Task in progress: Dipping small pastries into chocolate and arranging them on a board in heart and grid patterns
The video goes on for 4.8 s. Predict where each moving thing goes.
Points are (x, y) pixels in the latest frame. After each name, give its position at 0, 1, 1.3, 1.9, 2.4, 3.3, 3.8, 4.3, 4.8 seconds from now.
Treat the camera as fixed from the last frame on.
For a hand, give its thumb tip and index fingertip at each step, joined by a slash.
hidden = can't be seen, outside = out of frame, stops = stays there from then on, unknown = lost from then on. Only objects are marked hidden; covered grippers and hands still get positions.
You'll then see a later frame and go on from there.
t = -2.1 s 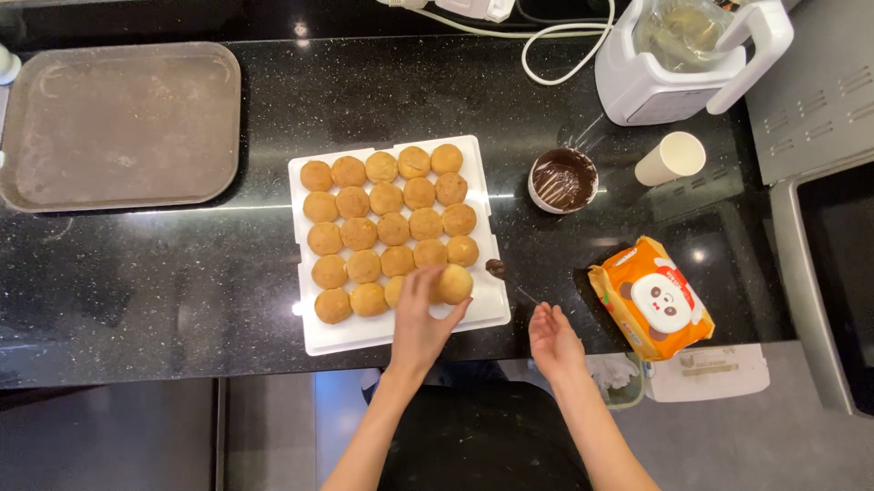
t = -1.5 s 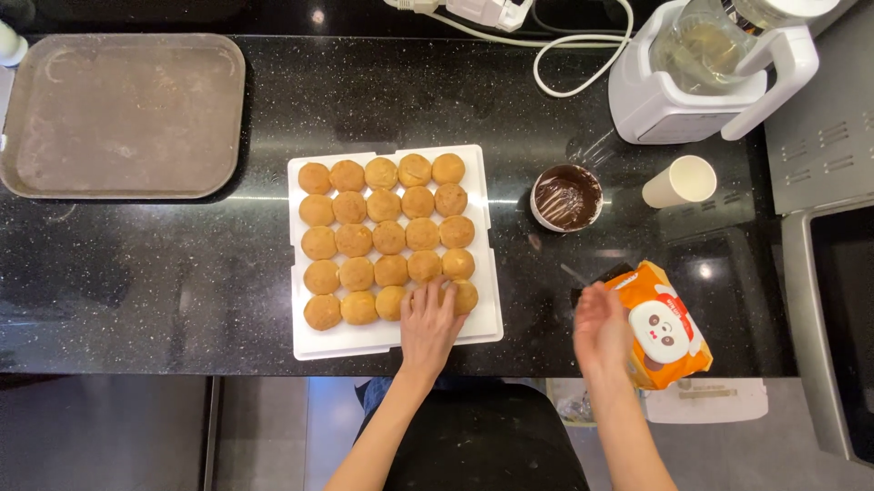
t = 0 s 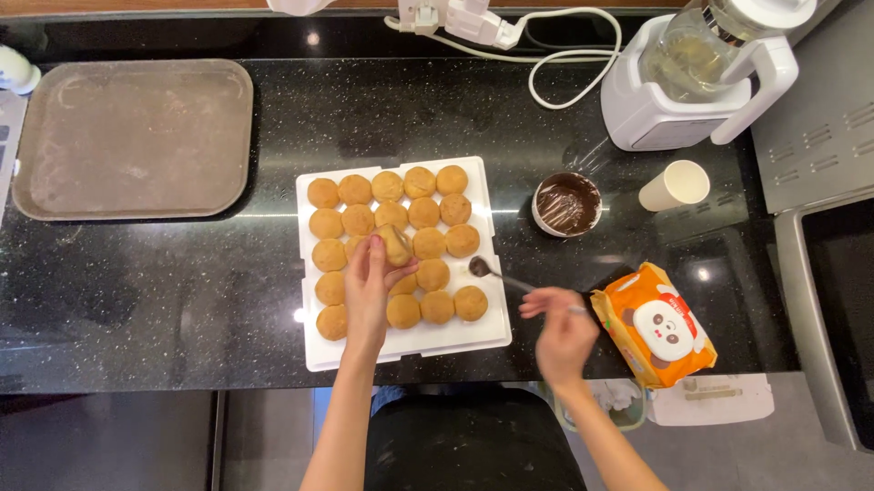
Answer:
round golden pastry: (392, 245) (429, 253) (440, 255) (467, 267) stops
round golden pastry: (462, 240) (462, 240) (462, 240) (462, 240) (464, 238) (409, 218) (399, 225) (391, 232) (402, 236)
long metal spoon: (526, 286) (494, 288) (526, 283) (595, 247) (586, 224) (585, 223) (596, 231) (570, 237) (485, 256)
left hand: (376, 239)/(389, 234) (439, 258)/(416, 241) (454, 258)/(419, 249) (480, 280)/(454, 262) (481, 248)/(446, 220) (400, 211)/(407, 213) (382, 223)/(395, 220) (367, 226)/(389, 223) (400, 233)/(393, 223)
right hand: (565, 294)/(539, 294) (510, 309)/(500, 302) (569, 287)/(545, 287) (640, 264)/(620, 259) (599, 229)/(587, 227) (597, 227)/(583, 222) (638, 252)/(619, 243) (605, 240)/(584, 240) (499, 269)/(490, 266)

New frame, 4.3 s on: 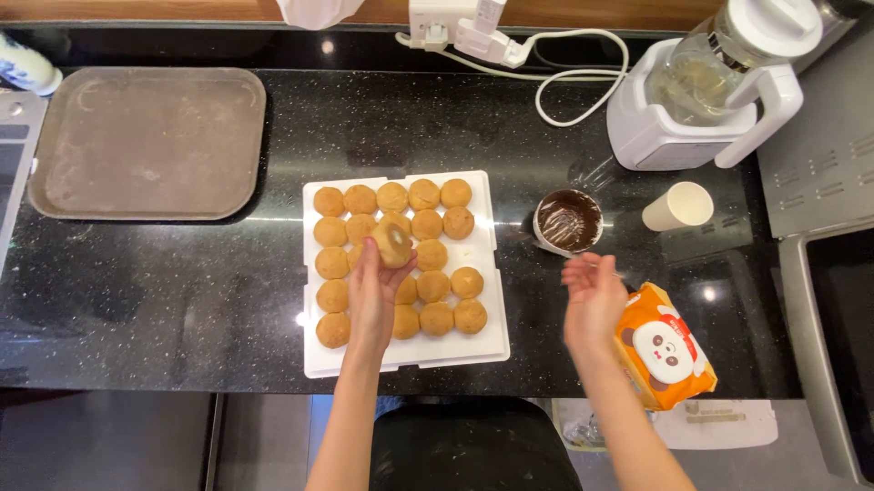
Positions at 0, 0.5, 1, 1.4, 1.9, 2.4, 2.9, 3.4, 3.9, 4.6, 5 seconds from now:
round golden pastry: (392, 244) (402, 249) (429, 241) (443, 236) (463, 252) stops
round golden pastry: (459, 222) (459, 222) (459, 222) (459, 222) (459, 222) (461, 220) (460, 214) (398, 218) (402, 225) (422, 215) (453, 215)
long metal spoon: (571, 255) (484, 271) (500, 266) (526, 262) (593, 262) (589, 245) (609, 251) (566, 241) (478, 245) (488, 237) (538, 230)
left hand: (368, 238)/(391, 234) (401, 246)/(394, 235) (440, 241)/(415, 227) (464, 241)/(428, 229) (480, 259)/(444, 228) (476, 230)/(448, 208) (478, 221)/(444, 200) (383, 204)/(391, 209) (385, 219)/(387, 212) (422, 211)/(406, 205) (472, 222)/(436, 209)
right hand: (605, 260)/(584, 258) (498, 284)/(489, 281) (522, 274)/(508, 275) (571, 263)/(547, 265) (630, 273)/(610, 268) (596, 255)/(588, 250) (652, 252)/(624, 250) (605, 250)/(578, 248) (490, 264)/(483, 259) (501, 252)/(491, 249) (582, 238)/(555, 235)

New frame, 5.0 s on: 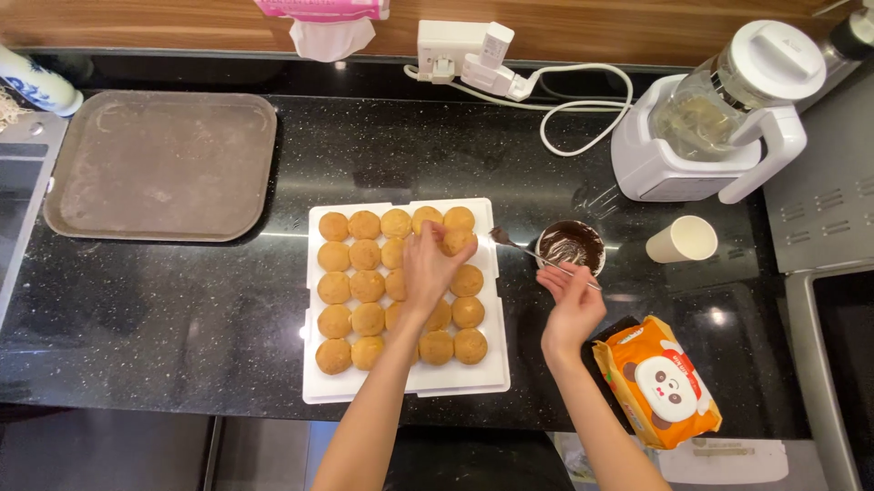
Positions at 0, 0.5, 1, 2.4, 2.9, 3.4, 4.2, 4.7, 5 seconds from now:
round golden pastry: (459, 220) (459, 220) (462, 224) (419, 197) (417, 196) (427, 189) (462, 219) stops
long metal spoon: (544, 261) (635, 284) (591, 273) (521, 233) (473, 239) (484, 235) (614, 280) stops
left hand: (477, 250)/(442, 236) (474, 248)/(449, 237) (478, 236)/(457, 209) (405, 181)/(417, 187) (405, 184)/(414, 183) (429, 180)/(422, 175) (475, 227)/(461, 203) (315, 218)/(314, 206) (309, 238)/(308, 231)
right hand: (588, 271)/(560, 266) (679, 304)/(651, 292) (605, 285)/(597, 275) (559, 249)/(534, 252) (478, 253)/(473, 246) (494, 246)/(486, 243) (650, 284)/(627, 282) (465, 219)/(470, 194) (455, 225)/(469, 207)

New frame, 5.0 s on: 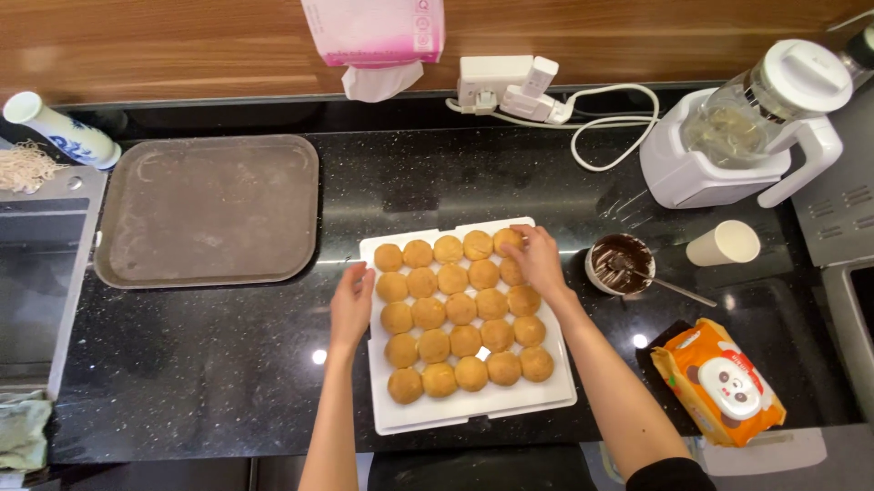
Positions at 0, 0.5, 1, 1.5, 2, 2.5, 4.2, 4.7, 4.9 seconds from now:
long metal spoon: (664, 284) (664, 284) (664, 284) (664, 284) (723, 273) outside hidden hidden hidden
small white bowl of chocolate: (620, 265) (620, 265) (620, 265) (620, 265) (733, 268) outside hidden hidden hidden
microwave door: (854, 341) (854, 341) (854, 341) (854, 341) (854, 341) outside hidden hidden hidden
left hand: (370, 271)/(364, 263) (375, 301)/(369, 293) (371, 287)/(360, 280) (597, 302)/(651, 235) (717, 307)/(772, 226) outside unknown
right hand: (502, 245)/(513, 226) (595, 289)/(576, 282) (652, 322)/(632, 312) (676, 408)/(652, 399) outside outside unknown

